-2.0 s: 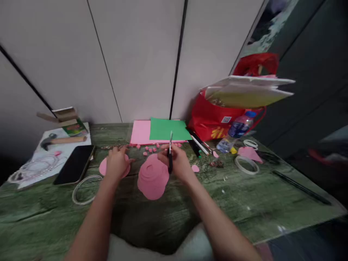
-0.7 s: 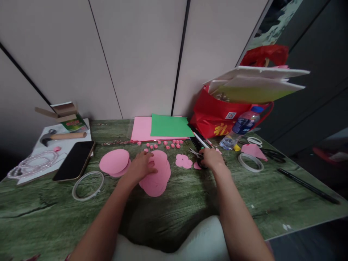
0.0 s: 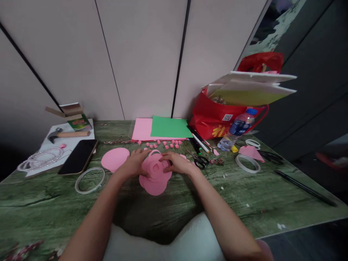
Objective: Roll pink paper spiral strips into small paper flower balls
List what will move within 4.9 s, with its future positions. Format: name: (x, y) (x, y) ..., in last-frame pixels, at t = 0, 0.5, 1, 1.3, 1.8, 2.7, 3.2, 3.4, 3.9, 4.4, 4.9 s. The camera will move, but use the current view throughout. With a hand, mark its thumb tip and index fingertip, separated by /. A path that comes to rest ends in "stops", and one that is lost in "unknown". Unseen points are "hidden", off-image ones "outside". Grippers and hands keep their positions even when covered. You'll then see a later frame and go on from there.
pink paper spiral strip: (155, 166) (153, 169) (156, 172) (156, 174) (160, 171) (160, 165) (154, 150) (153, 143) (162, 142) (166, 143) (163, 147)
left hand: (148, 176)/(152, 152) (137, 151)/(137, 150) (152, 176)/(152, 163) (153, 177)/(150, 168) (154, 155)/(153, 159) (155, 155)/(152, 163) (146, 144)/(153, 150) (148, 146)/(153, 151) (154, 152)/(154, 153) (157, 154)/(158, 153) (156, 154)/(157, 155)
right hand: (164, 174)/(158, 162) (156, 180)/(153, 164) (165, 155)/(163, 151) (161, 171)/(162, 167) (164, 160)/(166, 161) (165, 161)/(168, 162) (164, 150)/(165, 151) (163, 148)/(164, 148) (165, 155)/(162, 149) (166, 158)/(163, 152) (164, 151)/(162, 153)

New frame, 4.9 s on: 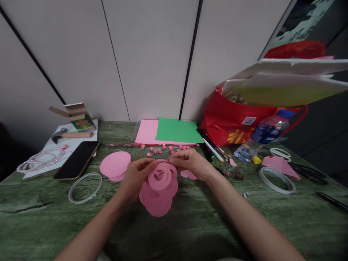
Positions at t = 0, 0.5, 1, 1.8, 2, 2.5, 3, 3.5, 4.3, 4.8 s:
pink paper spiral strip: (162, 177) (161, 185) (158, 194) (159, 194) stops
left hand: (159, 163)/(161, 164) (162, 166)/(163, 169) (159, 163)/(157, 167) (162, 165)/(160, 168) (162, 166)/(160, 169) (161, 165)/(160, 170) (162, 165)/(160, 170) (162, 165)/(161, 169) (162, 167)/(163, 170) (163, 169)/(166, 171)
right hand: (169, 161)/(167, 162) (165, 167)/(163, 170) (166, 167)/(160, 164) (165, 167)/(162, 166) (164, 167)/(163, 167) (165, 170)/(163, 158) (165, 167)/(163, 154) (165, 166)/(164, 153) (164, 166)/(168, 151) (163, 173)/(167, 152)

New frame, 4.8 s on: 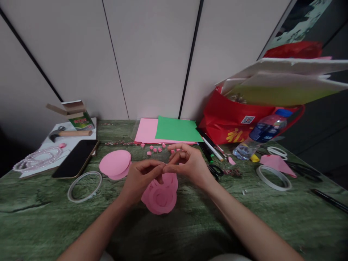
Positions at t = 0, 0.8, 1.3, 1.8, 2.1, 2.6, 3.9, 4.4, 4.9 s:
pink paper spiral strip: (161, 194) (165, 198) (164, 200) (162, 202) (162, 201) (161, 196) (165, 189) stops
left hand: (164, 167)/(167, 170) (166, 171)/(170, 178) (169, 175)/(170, 189) (169, 183)/(166, 193) (170, 177)/(167, 186) (162, 164)/(160, 173) (160, 162)/(166, 161) (160, 163)/(166, 162) (162, 164)/(168, 164)
right hand: (164, 171)/(168, 150) (164, 177)/(166, 147) (160, 189)/(163, 149) (157, 197)/(161, 146) (157, 189)/(160, 152) (161, 170)/(159, 165) (169, 160)/(171, 156) (172, 160)/(173, 151) (171, 161)/(173, 157)

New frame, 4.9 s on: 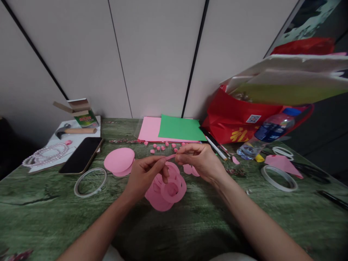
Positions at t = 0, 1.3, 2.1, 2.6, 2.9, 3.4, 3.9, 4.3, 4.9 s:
right hand: (175, 159)/(177, 154) (179, 153)/(181, 150) (179, 153)/(181, 147) (177, 156)/(180, 152) (179, 154)/(179, 150) (178, 156)/(179, 150) (179, 155)/(178, 149) stops

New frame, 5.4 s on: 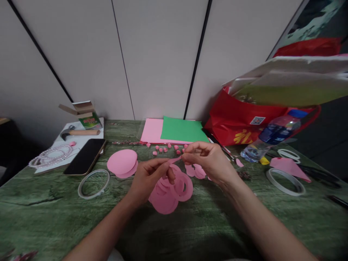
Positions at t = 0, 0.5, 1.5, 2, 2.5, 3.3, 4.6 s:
pink paper spiral strip: (180, 184) (182, 183) (185, 187) (184, 184) (186, 187) (175, 175) (184, 186)
left hand: (170, 164)/(176, 162) (168, 163)/(175, 164) (170, 165)/(177, 165) (170, 164)/(176, 163) (171, 166)/(178, 168) (174, 168)/(182, 165) (173, 166)/(180, 173)

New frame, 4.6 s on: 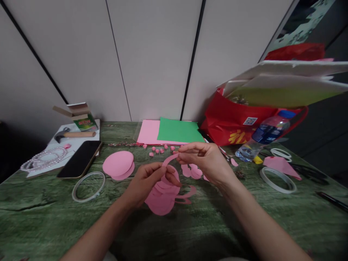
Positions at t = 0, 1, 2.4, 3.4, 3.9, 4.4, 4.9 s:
pink paper spiral strip: (179, 186) (180, 190) (179, 173) (170, 174) (171, 176) (170, 169) (173, 173)
left hand: (168, 167)/(175, 174) (169, 168)/(176, 169) (169, 170)/(174, 164) (167, 167)/(170, 164) (168, 169)/(170, 163) (169, 169)/(172, 165) (168, 170)/(170, 173)
right hand: (180, 156)/(181, 151) (178, 158)/(179, 152) (179, 158)/(181, 153) (176, 161)/(175, 155) (176, 162)/(178, 156) (179, 157)/(176, 152) (174, 162)/(176, 157)

